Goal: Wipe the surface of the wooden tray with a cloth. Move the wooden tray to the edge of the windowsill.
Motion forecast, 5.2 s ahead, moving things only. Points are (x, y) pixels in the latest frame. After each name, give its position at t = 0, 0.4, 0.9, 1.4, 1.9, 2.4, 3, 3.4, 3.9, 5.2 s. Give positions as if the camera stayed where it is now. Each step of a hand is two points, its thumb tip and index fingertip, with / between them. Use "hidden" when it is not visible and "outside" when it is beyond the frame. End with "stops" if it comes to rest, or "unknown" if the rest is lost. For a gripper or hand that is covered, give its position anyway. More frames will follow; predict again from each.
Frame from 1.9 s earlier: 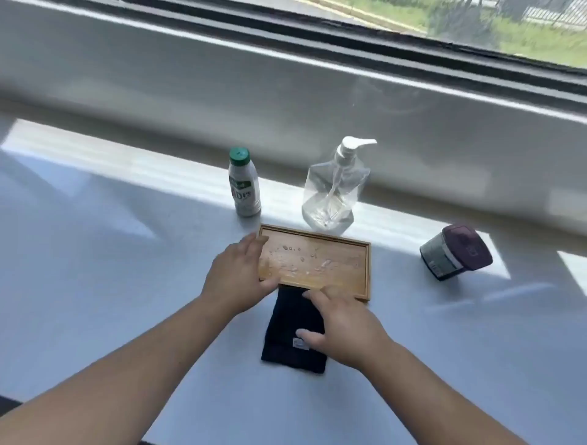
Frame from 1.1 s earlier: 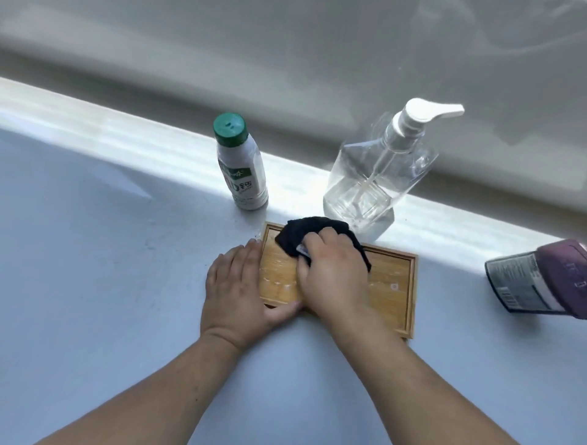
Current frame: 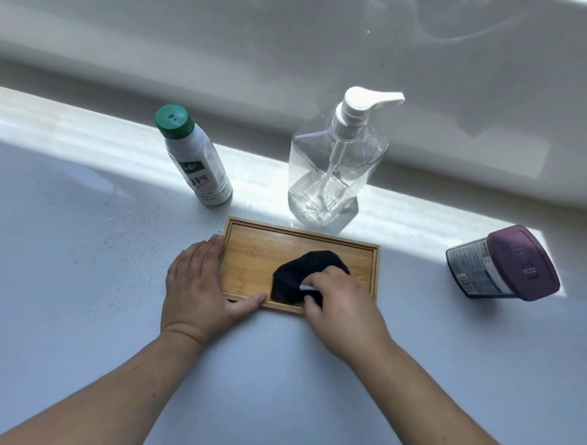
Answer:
wooden tray: (300, 269) (305, 274) (304, 273) (304, 272) (302, 270) (298, 267) (298, 267) (300, 268) (307, 263) (427, 336)
black cloth: (305, 272) (249, 239) (245, 246) (245, 257) (262, 256) (310, 257) (252, 260) (272, 246) (332, 263) (276, 370)
left hand: (261, 293)/(217, 240) (248, 289)/(216, 241) (228, 279)/(213, 238) (244, 287)/(215, 241) (260, 293)/(215, 241) (262, 292)/(215, 241) (251, 291)/(215, 242) (253, 289)/(215, 243) (258, 290)/(215, 241) (469, 395)/(455, 372)
right hand: (309, 291)/(303, 279) (242, 258)/(244, 252) (231, 270)/(230, 266) (236, 280)/(237, 275) (258, 278)/(254, 270) (311, 278)/(305, 269) (251, 282)/(247, 271) (266, 267)/(267, 257) (324, 284)/(321, 271) outside

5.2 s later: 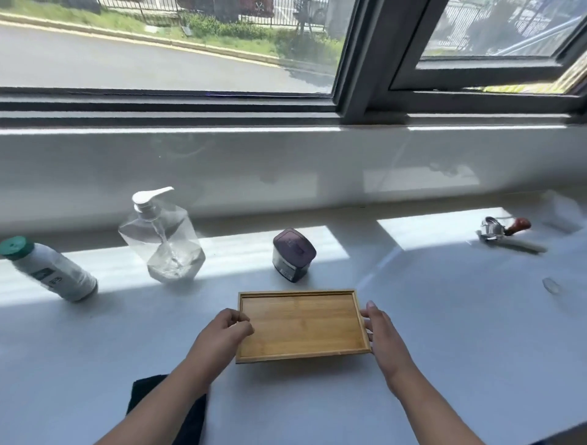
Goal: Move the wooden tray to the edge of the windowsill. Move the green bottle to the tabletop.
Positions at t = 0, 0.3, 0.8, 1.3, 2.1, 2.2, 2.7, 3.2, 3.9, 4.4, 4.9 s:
wooden tray: (301, 325) (359, 309) (356, 241) (343, 231) (357, 219) stops
white bottle with green cap: (51, 271) (51, 271) (51, 271) (51, 271) (51, 271) (51, 271) (51, 271) (51, 271) outside hidden hidden
left hand: (250, 329)/(251, 323) (339, 303)/(336, 305) (355, 221)/(348, 227) (346, 212)/(332, 210) outside outside outside (12, 285)/outside outside unknown
right hand: (369, 300)/(355, 313) (445, 279)/(423, 293) (433, 207)/(413, 224) (407, 202)/(405, 203) (144, 306)/(167, 240) (43, 372)/(82, 279) (18, 370)/(62, 302) (74, 281)/(94, 268) outside unknown

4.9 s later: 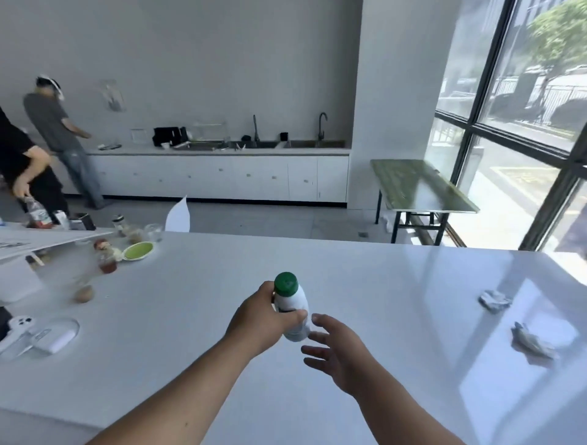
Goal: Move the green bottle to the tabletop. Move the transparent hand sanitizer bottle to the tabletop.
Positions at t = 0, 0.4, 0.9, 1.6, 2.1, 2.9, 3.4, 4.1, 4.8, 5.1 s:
white bottle with green cap: (292, 306) (276, 292) (282, 295) stops
left hand: (304, 311)/(287, 291) (286, 287)/(273, 281) (294, 292)/(279, 285) (345, 275)/(345, 253) outside unknown
right hand: (312, 322)/(309, 324) (289, 299)/(288, 304) (292, 297)/(290, 300) (384, 294)/(415, 284) outside unknown

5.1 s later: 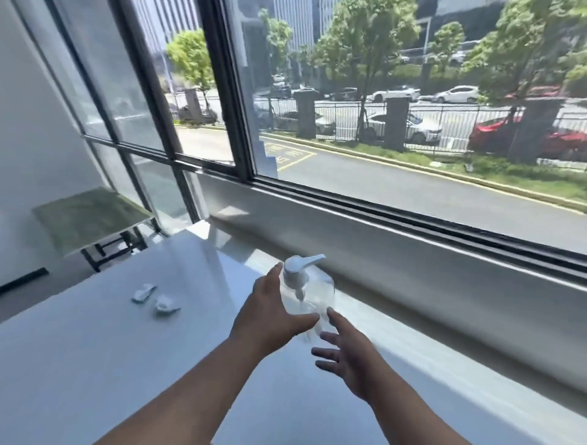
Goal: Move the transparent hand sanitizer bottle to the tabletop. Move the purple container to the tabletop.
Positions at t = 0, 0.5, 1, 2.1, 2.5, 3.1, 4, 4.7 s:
transparent pump bottle: (307, 295) outside outside outside stops
left hand: (319, 316)/(294, 266) outside outside outside outside outside/(49, 377) unknown
right hand: (327, 311)/(327, 317) outside/(2, 414) outside outside outside outside unknown

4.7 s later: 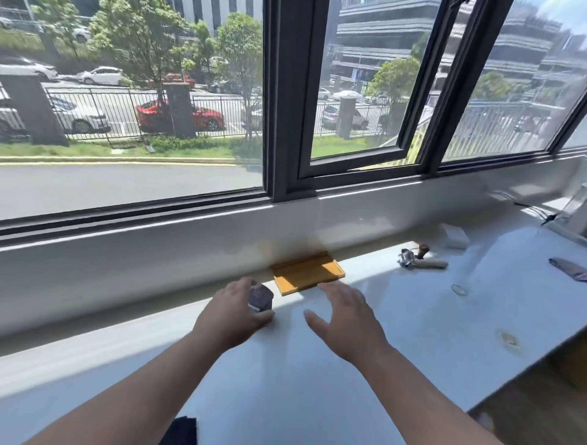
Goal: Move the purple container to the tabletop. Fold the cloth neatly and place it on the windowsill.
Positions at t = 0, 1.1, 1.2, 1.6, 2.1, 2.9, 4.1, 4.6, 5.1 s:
purple-lidded container: (260, 299) (250, 301) (236, 299) (36, 393) hidden hidden hidden hidden hidden
left hand: (271, 312)/(256, 283) (241, 292)/(239, 292) (225, 291)/(223, 291) outside unknown
right hand: (308, 311)/(321, 282) (260, 293)/(255, 295) (246, 292)/(241, 294) (56, 375)/(45, 385) unknown

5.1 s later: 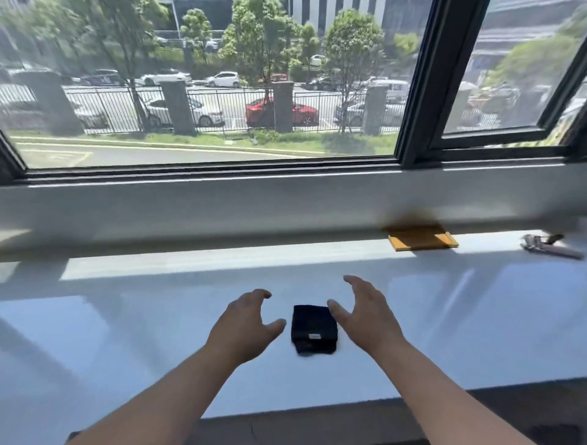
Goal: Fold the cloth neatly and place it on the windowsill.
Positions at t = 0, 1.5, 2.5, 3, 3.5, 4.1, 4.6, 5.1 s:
black cloth: (315, 329) (304, 264) (296, 220) (301, 238) (300, 238) (298, 229) (306, 220) (302, 235)
left hand: (283, 317)/(269, 290) (297, 234)/(296, 228) (281, 167)/(280, 180) (283, 219)/(288, 200) (271, 211)/(269, 198) (256, 196)/(257, 198) (261, 198)/(264, 196) (292, 194)/(287, 196)
right hand: (332, 299)/(346, 276) (300, 204)/(294, 207) (339, 183)/(318, 210) (323, 210)/(312, 198) (334, 204)/(328, 199) (336, 196)/(332, 197) (342, 183)/(338, 183) (307, 197)/(303, 198)

